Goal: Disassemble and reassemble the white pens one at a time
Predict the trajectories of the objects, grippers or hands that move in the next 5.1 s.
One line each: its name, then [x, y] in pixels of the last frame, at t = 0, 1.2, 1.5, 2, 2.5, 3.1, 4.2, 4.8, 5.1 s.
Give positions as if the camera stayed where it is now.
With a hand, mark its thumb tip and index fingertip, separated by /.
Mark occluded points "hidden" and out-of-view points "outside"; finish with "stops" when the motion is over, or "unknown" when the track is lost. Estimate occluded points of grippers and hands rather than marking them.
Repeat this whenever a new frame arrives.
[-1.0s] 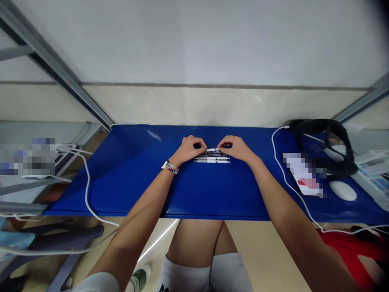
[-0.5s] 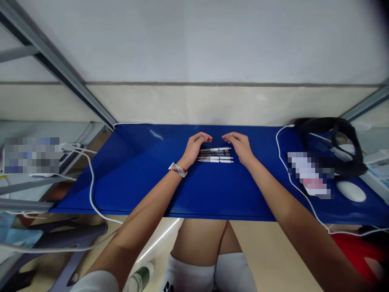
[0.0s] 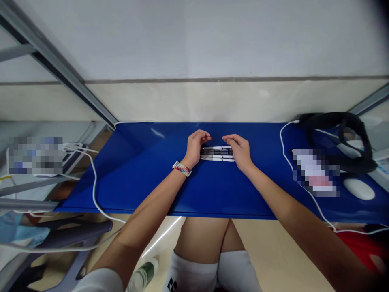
white pen: [218, 160] [218, 160] [218, 160] [216, 161] [216, 164] [221, 137] stops
left hand: [205, 134]/[208, 137] [204, 132]/[208, 136] [202, 130]/[205, 134] [201, 128]/[204, 134] [199, 128]/[202, 133] [216, 136]/[217, 136] [212, 134]/[213, 133] [213, 130]/[208, 139] [214, 132]/[211, 137]
right hand: [228, 139]/[223, 139] [229, 136]/[224, 133] [225, 143]/[223, 149] [218, 160]/[216, 164] [218, 167]/[220, 166] [234, 138]/[234, 137] [233, 135]/[232, 133] [229, 135]/[230, 134] [230, 133]/[230, 131]

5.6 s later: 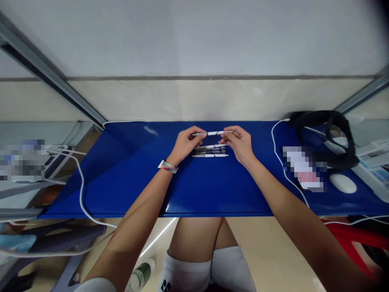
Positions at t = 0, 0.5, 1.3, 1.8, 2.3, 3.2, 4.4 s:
white pen: [214, 133] [216, 133] [217, 130] [220, 129] [222, 128] [213, 133] [213, 130]
left hand: [207, 134]/[205, 135] [205, 132]/[205, 135] [197, 131]/[195, 129] [196, 130]/[193, 129] [195, 130]/[192, 128] [201, 132]/[198, 134] [202, 133]/[200, 123]
right hand: [223, 131]/[225, 130] [225, 130]/[225, 130] [229, 130]/[229, 129] [234, 129]/[233, 127] [237, 129]/[237, 127] [226, 132]/[227, 130] [226, 133]/[225, 130]

